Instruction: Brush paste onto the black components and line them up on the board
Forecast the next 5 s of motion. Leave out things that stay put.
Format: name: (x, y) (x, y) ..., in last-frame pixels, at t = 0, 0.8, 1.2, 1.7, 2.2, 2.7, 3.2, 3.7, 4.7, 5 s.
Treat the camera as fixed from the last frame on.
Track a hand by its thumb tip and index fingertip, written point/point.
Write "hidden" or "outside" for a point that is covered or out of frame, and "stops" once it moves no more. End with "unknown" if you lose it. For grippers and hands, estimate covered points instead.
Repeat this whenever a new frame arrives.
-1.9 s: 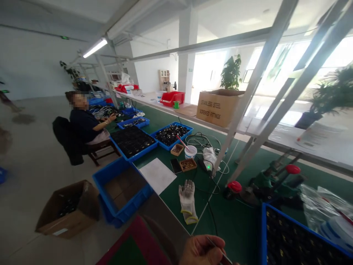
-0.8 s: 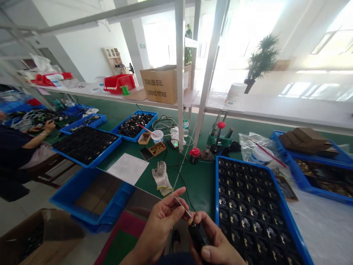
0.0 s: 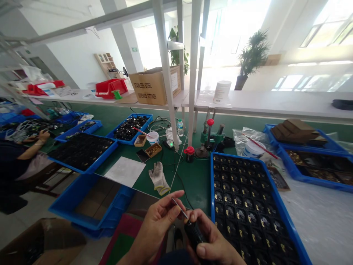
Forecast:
left hand: (181, 205)/(182, 192) (189, 200)/(191, 189) (190, 200)/(192, 191) (190, 199)/(189, 196) (191, 199)/(190, 197) (191, 199)/(190, 197) (192, 201)/(192, 200) (192, 206)/(193, 206) (191, 208)/(190, 208) (191, 208)/(189, 208)
right hand: (203, 259)/(194, 224) (205, 240)/(194, 216) (206, 239)/(196, 214) (206, 238)/(196, 213) (206, 238)/(195, 214) (206, 237)/(195, 212) (206, 238)/(194, 213) (202, 236)/(191, 214) (200, 233)/(187, 212) (199, 233)/(187, 213)

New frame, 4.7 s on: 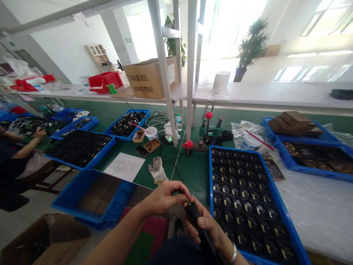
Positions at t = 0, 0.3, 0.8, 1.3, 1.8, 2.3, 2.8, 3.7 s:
black electric screwdriver: (199, 225) (199, 225) (200, 225) (201, 225) (200, 223) (200, 224) (199, 224) (177, 202)
left hand: (191, 199)/(190, 199) (191, 198)/(189, 199) (192, 199)/(191, 198) (193, 197)/(193, 190) (194, 193)/(187, 193) (193, 196)/(188, 196) (191, 197)/(187, 198) (168, 188)/(171, 190)
right hand: (200, 221)/(187, 202) (199, 221)/(187, 204) (199, 220)/(189, 204) (200, 221)/(191, 205) (200, 218)/(192, 202) (200, 219)/(191, 203) (200, 215)/(187, 197) (173, 190)/(172, 212)

